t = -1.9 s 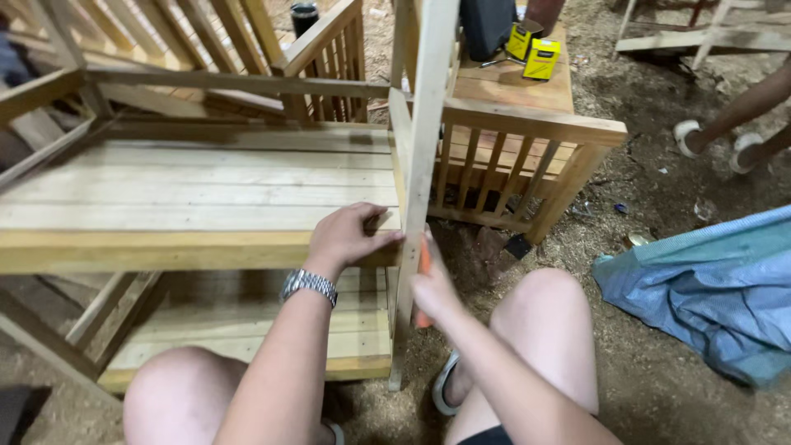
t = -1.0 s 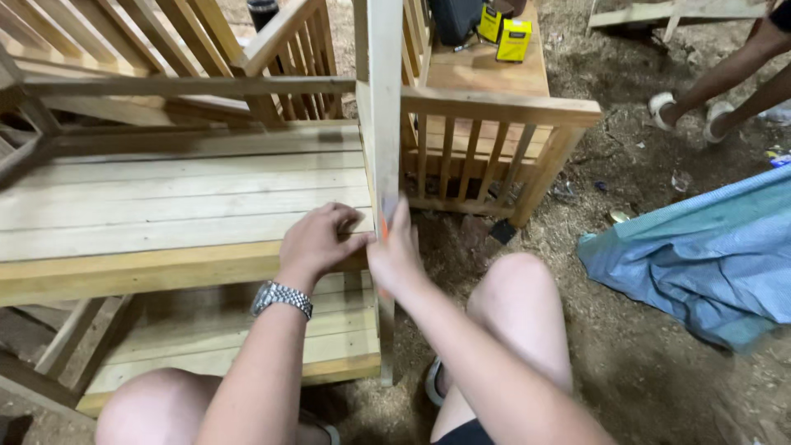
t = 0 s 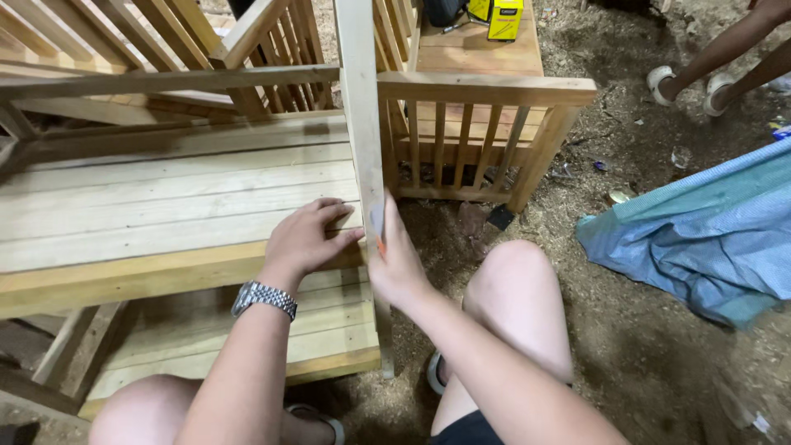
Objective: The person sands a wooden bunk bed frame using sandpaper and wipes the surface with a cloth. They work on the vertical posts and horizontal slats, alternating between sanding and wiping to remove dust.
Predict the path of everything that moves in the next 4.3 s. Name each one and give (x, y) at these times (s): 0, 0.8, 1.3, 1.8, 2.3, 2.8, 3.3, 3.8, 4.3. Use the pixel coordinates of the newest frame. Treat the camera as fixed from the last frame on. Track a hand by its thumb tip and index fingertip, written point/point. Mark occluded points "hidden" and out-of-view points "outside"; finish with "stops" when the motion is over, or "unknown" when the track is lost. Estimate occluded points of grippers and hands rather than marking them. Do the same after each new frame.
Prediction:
orange sandpaper sheet with white printed backing: (379, 235) (382, 226) (368, 212) (371, 240) (372, 261) (395, 178) (398, 166) (372, 269) (354, 282)
left hand: (361, 232)/(346, 210) (359, 242)/(343, 213) (353, 246)/(344, 212) (356, 241)/(342, 214) (360, 242)/(343, 212) (346, 229)/(342, 199) (335, 215)/(335, 194) (321, 201)/(326, 185) (337, 266)/(349, 243)
right hand: (371, 245)/(391, 196) (374, 232)/(377, 198) (365, 224)/(382, 179) (369, 250)/(378, 199) (365, 279)/(384, 221) (370, 202)/(374, 154) (397, 190)/(362, 163) (395, 297)/(364, 254) (367, 283)/(351, 261)

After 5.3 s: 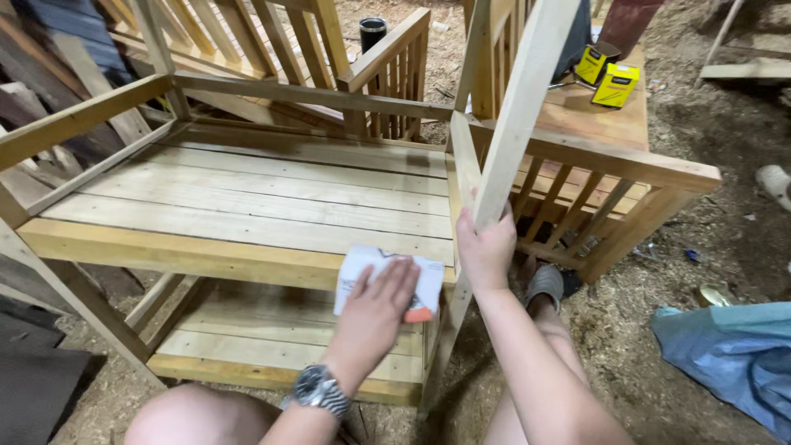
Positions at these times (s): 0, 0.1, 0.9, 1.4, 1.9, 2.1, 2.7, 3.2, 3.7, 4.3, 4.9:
orange sandpaper sheet with white printed backing: (388, 283) (386, 284) (367, 297) (360, 289) (361, 282) (403, 279) (402, 283) (410, 298) (400, 293) (396, 288) (363, 280)
left hand: (411, 319)/(416, 266) (403, 308)/(410, 263) (387, 314)/(411, 278) (369, 303)/(393, 260) (384, 293)/(404, 265) (425, 292)/(440, 268) (434, 298)/(442, 268) (436, 315)/(448, 277) (436, 303)/(442, 264) (424, 293)/(435, 269) (389, 283)/(398, 261)

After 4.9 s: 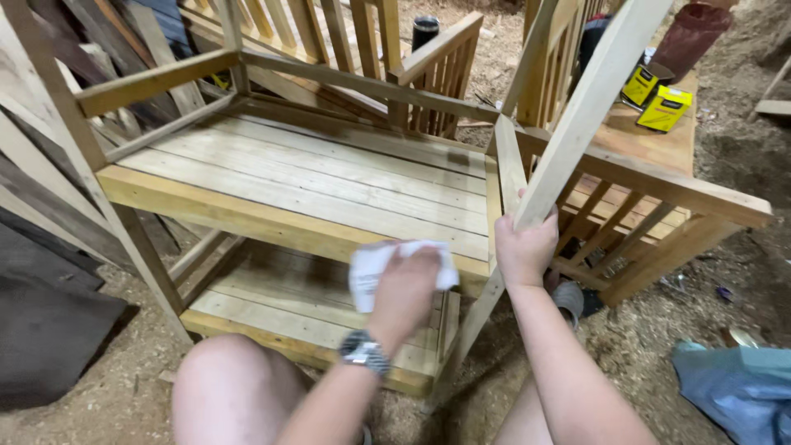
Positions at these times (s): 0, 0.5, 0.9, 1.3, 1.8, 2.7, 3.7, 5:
orange sandpaper sheet with white printed backing: (398, 272) (406, 269) (378, 261) (333, 254) (288, 250) (286, 241) (298, 250) (340, 265)
left hand: (423, 278)/(435, 257) (430, 274)/(437, 256) (403, 264)/(407, 240) (358, 259)/(367, 235) (324, 251)/(335, 235) (309, 243)/(320, 225) (322, 257)/(328, 223) (367, 273)/(359, 230)
right hand: (510, 214)/(531, 193) (509, 215)/(529, 195) (512, 211)/(574, 186) (417, 234)/(419, 206) (387, 223)/(396, 206) (385, 223)/(388, 215) (391, 209)/(394, 203) (436, 192)/(420, 187)

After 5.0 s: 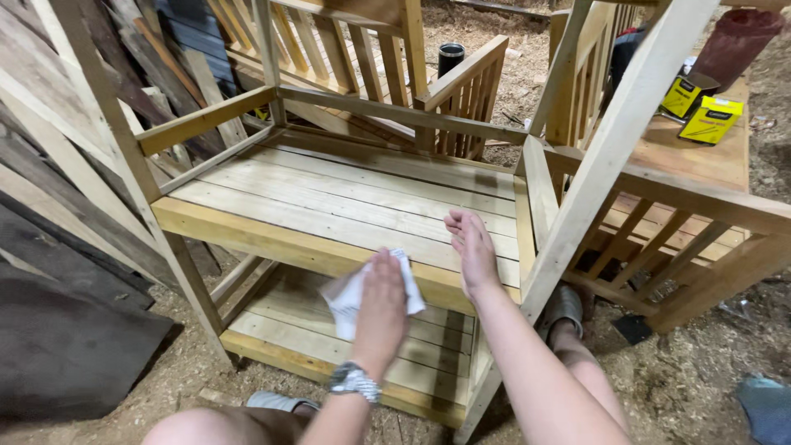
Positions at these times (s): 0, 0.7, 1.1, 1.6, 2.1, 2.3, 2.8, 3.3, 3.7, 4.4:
orange sandpaper sheet with white printed backing: (372, 293) (421, 308) (419, 307) (457, 308) (467, 307) (428, 296) (432, 297) (421, 297) (430, 291) (395, 278)
left hand: (399, 301)/(390, 257) (440, 315)/(457, 275) (444, 307)/(441, 270) (493, 317)/(502, 280) (509, 313)/(515, 290) (457, 312)/(469, 283) (459, 304)/(478, 283) (407, 291)/(411, 265) (411, 290)/(411, 265) (397, 289)/(414, 264)
right hand: (469, 217)/(451, 213) (478, 215)/(458, 211) (473, 215)/(454, 212) (551, 244)/(592, 224) (536, 240)/(576, 221) (535, 241)/(580, 223) (536, 241)/(579, 221) (542, 257)/(593, 234) (473, 290)/(468, 283) (580, 254)/(601, 241)

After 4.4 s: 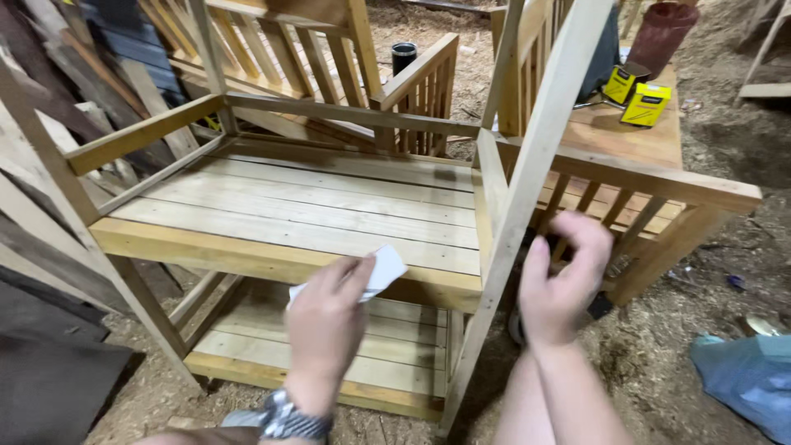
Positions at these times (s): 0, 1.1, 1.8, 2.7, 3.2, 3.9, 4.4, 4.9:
orange sandpaper sheet with white printed backing: (355, 279) (389, 278) (422, 283) (427, 290) (429, 292) (385, 287) (399, 288) (430, 284)
left hand: (358, 291)/(373, 264) (430, 295)/(439, 274) (465, 303)/(471, 286) (470, 309)/(474, 283) (466, 320)/(476, 288) (417, 311)/(433, 284) (433, 309)/(445, 280) (477, 297)/(475, 279)
right hand: (527, 238)/(543, 224) (493, 221)/(525, 202) (493, 219)/(522, 201) (496, 219)/(527, 199) (496, 220)/(527, 200) (494, 219)/(523, 202) (496, 223)/(528, 203) (496, 222)/(530, 200)

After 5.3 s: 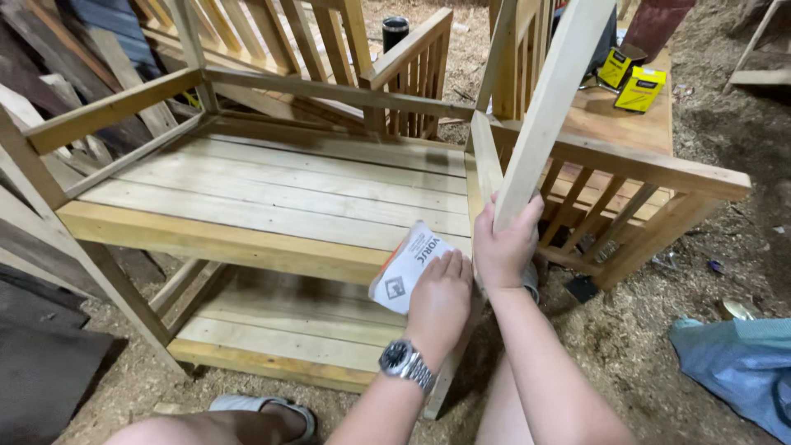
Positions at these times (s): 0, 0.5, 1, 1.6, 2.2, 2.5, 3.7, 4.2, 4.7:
orange sandpaper sheet with white printed backing: (415, 268) (414, 277) (373, 276) (359, 268) (329, 264) (256, 258) (345, 275) (344, 275) (309, 270)
left hand: (462, 284)/(463, 259) (457, 290)/(459, 265) (412, 285)/(421, 259) (394, 281)/(403, 263) (365, 278)/(372, 255) (290, 257)/(296, 232) (380, 286)/(385, 256) (373, 283)/(380, 260) (347, 275)/(352, 249)
right hand: (489, 207)/(520, 188) (489, 208)/(519, 190) (490, 209)/(520, 190) (446, 247)/(461, 220) (390, 291)/(391, 221) (378, 292)/(391, 220) (392, 275)/(385, 217) (388, 282)/(386, 220) (386, 286)/(390, 221)

